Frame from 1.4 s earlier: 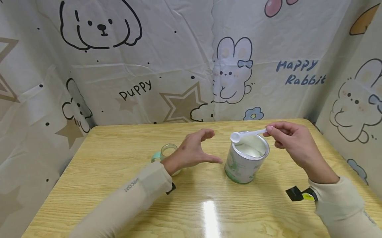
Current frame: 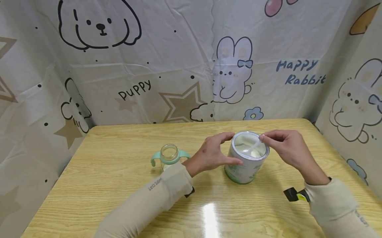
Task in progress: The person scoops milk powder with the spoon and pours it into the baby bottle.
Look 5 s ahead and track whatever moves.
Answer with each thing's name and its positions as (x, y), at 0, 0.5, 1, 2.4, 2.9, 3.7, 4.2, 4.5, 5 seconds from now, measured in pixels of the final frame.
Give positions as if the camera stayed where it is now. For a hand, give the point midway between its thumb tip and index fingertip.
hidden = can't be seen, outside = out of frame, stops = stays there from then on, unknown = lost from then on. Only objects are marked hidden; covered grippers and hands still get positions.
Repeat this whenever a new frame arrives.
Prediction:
white plastic measuring spoon: (254, 145) (253, 149) (250, 150) (258, 139) (256, 134) (247, 131) (241, 130) (236, 129) (229, 129)
left hand: (239, 148) (238, 148) (238, 147) (238, 147) (230, 144) (218, 142) (213, 141) (208, 140) (200, 140)
right hand: (259, 137) (254, 141) (250, 143) (269, 131) (267, 126) (260, 123) (254, 122) (250, 121) (242, 122)

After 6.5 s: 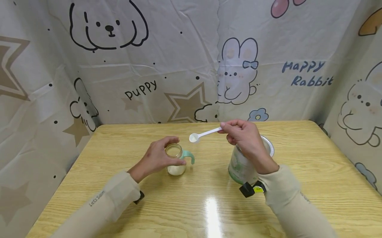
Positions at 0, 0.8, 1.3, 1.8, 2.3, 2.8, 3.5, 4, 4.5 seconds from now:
white plastic measuring spoon: (207, 133) (192, 136) (186, 141) (186, 145) (187, 143) (193, 138) (206, 132) (220, 131) (230, 132)
left hand: (183, 150) (181, 151) (181, 151) (181, 151) (181, 151) (182, 145) (191, 140) (199, 140) (208, 141)
right hand: (220, 126) (205, 129) (197, 135) (197, 143) (197, 139) (205, 133) (219, 127) (232, 126) (244, 126)

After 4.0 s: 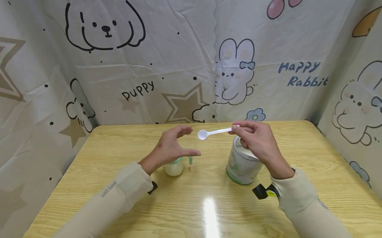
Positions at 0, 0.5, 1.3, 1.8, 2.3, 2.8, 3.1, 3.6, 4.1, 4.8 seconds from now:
white plastic measuring spoon: (217, 132) (227, 132) (245, 135) (258, 136) (255, 142) (252, 145) (251, 148) (251, 147) (259, 142) (261, 140)
left hand: (196, 140) (205, 141) (222, 144) (231, 147) (240, 148) (242, 148) (242, 148) (242, 149) (242, 149) (239, 148)
right hand: (230, 126) (241, 127) (259, 129) (271, 128) (266, 133) (255, 139) (251, 143) (253, 139) (272, 133) (274, 133)

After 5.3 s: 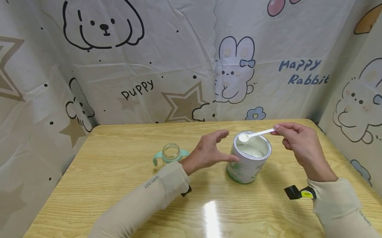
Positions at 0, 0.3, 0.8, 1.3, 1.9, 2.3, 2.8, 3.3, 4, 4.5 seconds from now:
white plastic measuring spoon: (257, 134) (255, 132) (248, 129) (242, 129) (235, 128) (230, 129) (223, 129) (216, 129) (206, 130) (198, 132)
left hand: (232, 145) (228, 143) (221, 142) (215, 141) (209, 140) (203, 140) (196, 140) (188, 141) (179, 147) (175, 151)
right hand: (271, 127) (270, 125) (264, 123) (256, 121) (250, 122) (245, 122) (238, 122) (231, 122) (221, 124) (213, 126)

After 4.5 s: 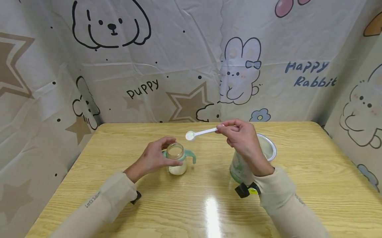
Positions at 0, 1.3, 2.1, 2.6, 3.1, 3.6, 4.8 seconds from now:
white plastic measuring spoon: (202, 132) (186, 141) (188, 145) (189, 143) (195, 142) (202, 139) (223, 136)
right hand: (218, 127) (199, 136) (198, 143) (202, 138) (208, 136) (216, 133) (237, 129)

